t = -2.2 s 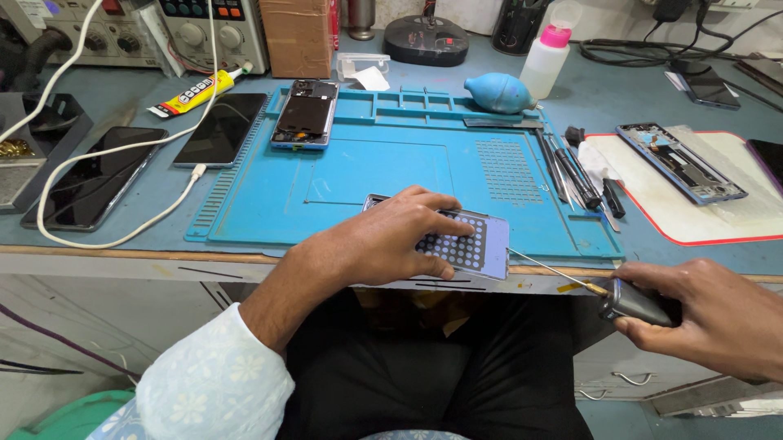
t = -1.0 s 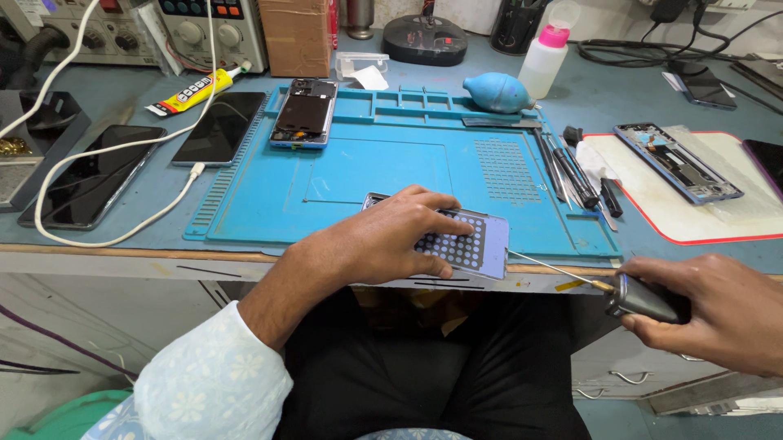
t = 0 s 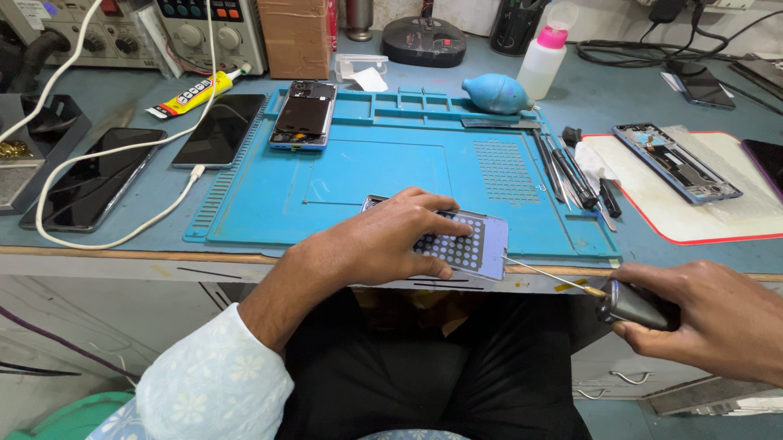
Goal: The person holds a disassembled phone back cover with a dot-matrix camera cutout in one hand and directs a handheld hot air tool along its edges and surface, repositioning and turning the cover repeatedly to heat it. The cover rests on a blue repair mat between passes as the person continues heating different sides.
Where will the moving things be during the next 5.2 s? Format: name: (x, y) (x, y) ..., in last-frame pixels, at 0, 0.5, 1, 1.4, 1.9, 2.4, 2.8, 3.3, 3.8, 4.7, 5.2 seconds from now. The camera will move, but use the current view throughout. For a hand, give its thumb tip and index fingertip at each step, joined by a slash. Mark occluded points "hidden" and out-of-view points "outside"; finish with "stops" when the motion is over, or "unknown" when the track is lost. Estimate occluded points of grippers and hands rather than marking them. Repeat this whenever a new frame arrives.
lavender phone back cover: (433, 237) (433, 237) (433, 237) (433, 237) (431, 237) (430, 238) (414, 231) stops
black handheld tool with thin metal tip: (641, 307) (639, 313) (640, 313) (636, 315) (633, 317) (630, 315) (636, 292) (626, 283) (620, 287) stops
left hand: (447, 281)/(467, 231) (446, 282)/(470, 232) (446, 280)/(470, 233) (446, 278)/(471, 231) (443, 277)/(471, 231) (444, 277)/(469, 232) (430, 266)/(449, 222) (456, 274)/(465, 244) (452, 277)/(462, 248) stops
right hand: (615, 330)/(614, 295) (614, 335)/(607, 292) (617, 335)/(606, 292) (615, 335)/(604, 296) (607, 336)/(599, 289) (603, 336)/(594, 286) (612, 313)/(614, 276) (601, 309)/(601, 267) (596, 315)/(586, 264) (594, 314)/(592, 271) (602, 319)/(602, 283)

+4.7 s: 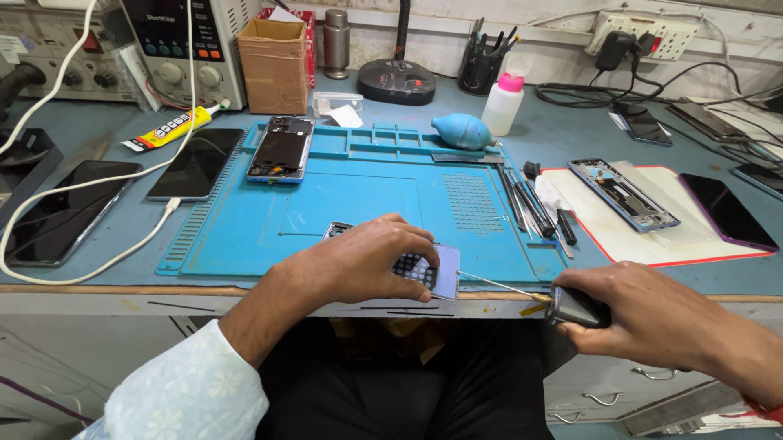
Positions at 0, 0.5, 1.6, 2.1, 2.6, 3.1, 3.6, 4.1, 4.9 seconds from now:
black handheld tool with thin metal tip: (584, 308) (583, 313) (582, 316) (583, 310) (584, 323) (584, 330) (579, 333) stops
right hand: (560, 337)/(556, 295) (568, 341)/(566, 306) (563, 345)/(556, 303) (558, 333)/(558, 289) (563, 351)/(561, 305) (564, 356)/(558, 304) (559, 357)/(553, 309) (561, 359)/(551, 315) (555, 350)/(555, 305)

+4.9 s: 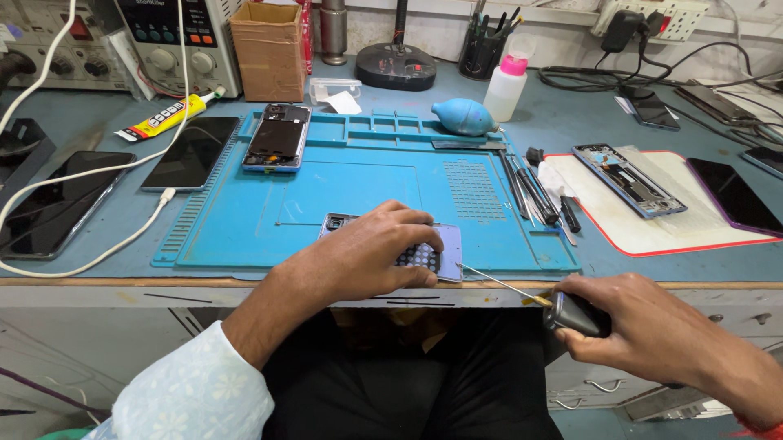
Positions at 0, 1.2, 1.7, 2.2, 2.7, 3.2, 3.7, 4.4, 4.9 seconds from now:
black handheld tool with thin metal tip: (581, 317) (581, 316) (582, 320) (588, 318) (589, 306) (601, 293) (596, 294) (588, 292) (589, 297)
left hand: (435, 287)/(438, 249) (434, 287)/(440, 250) (433, 288)/(439, 252) (433, 288)/(444, 251) (455, 287)/(442, 245) (462, 266)/(451, 254) (460, 262)/(452, 252) (461, 244)/(450, 237) (301, 221)/(301, 201)
right hand: (558, 338)/(558, 292) (559, 337)/(553, 290) (559, 343)/(559, 296) (565, 342)/(567, 301) (563, 327)/(563, 287) (574, 307)/(581, 276) (570, 306)/(575, 273) (562, 302)/(567, 275) (566, 307)/(569, 277)

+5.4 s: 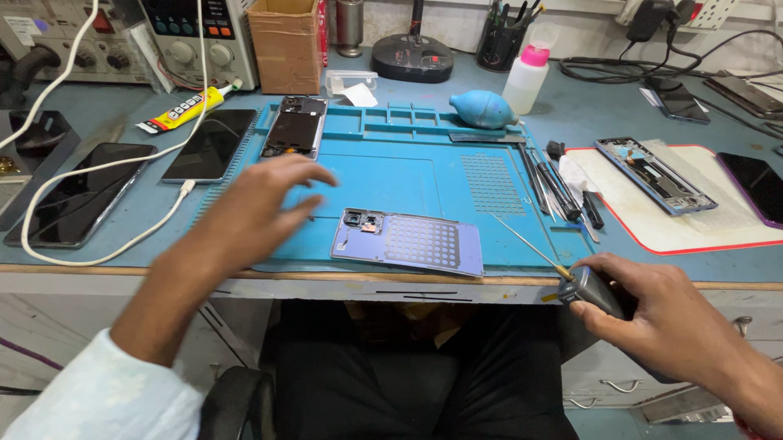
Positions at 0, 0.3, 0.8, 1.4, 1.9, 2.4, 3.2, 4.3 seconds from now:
lavender phone back cover: (407, 242) (409, 242) (408, 243) (406, 243) (407, 244) (408, 243) (408, 243) (408, 267)
black handheld tool with thin metal tip: (602, 296) (604, 315) (599, 348) (603, 352) (597, 346) (594, 350) (596, 358) (605, 345)
left hand: (326, 203)/(334, 179) (449, 270)/(457, 207) (450, 267)/(466, 213) (454, 267)/(465, 213) (454, 266)/(463, 214) (454, 265)/(463, 213) (453, 263)/(460, 211) (463, 248)/(468, 189)
right hand: (572, 307)/(580, 276) (575, 324)/(586, 302) (581, 369)/(583, 321) (587, 371)/(588, 321) (571, 364)/(579, 320) (575, 369)/(574, 324) (574, 374)/(576, 338) (578, 355)/(588, 319)

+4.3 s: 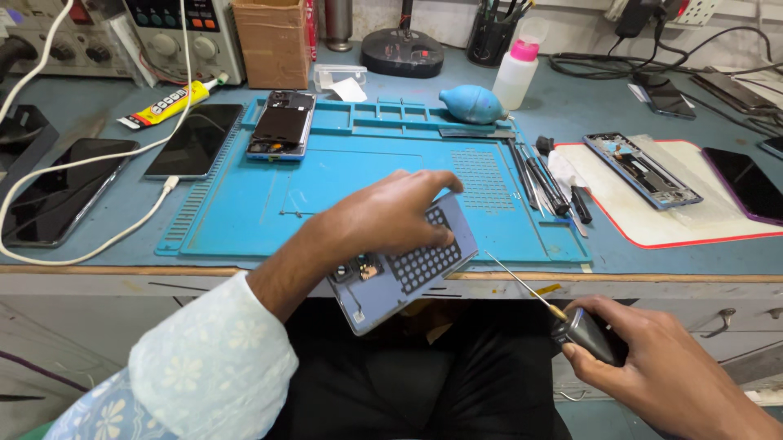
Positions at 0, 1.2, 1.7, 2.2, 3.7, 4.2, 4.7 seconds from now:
left hand: (453, 244)/(458, 185) (443, 257)/(443, 207) (448, 257)/(453, 208) (447, 255)/(454, 209) (448, 251)/(449, 206) stops

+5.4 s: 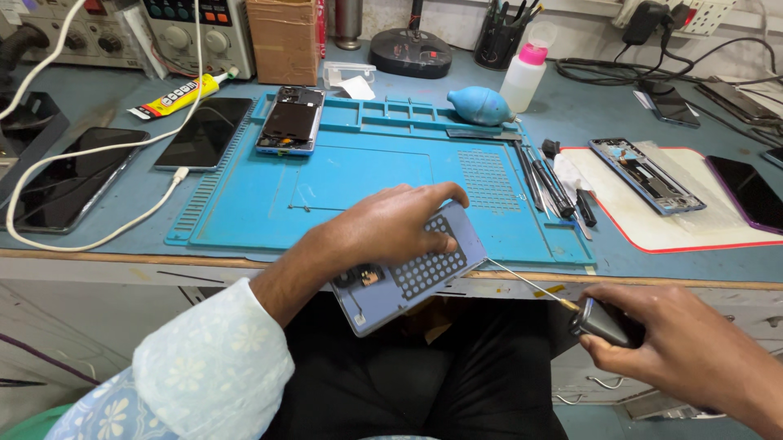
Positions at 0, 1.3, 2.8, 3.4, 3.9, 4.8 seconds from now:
right hand: (578, 344)/(580, 305) (587, 348)/(596, 304) (594, 345)/(595, 309) stops

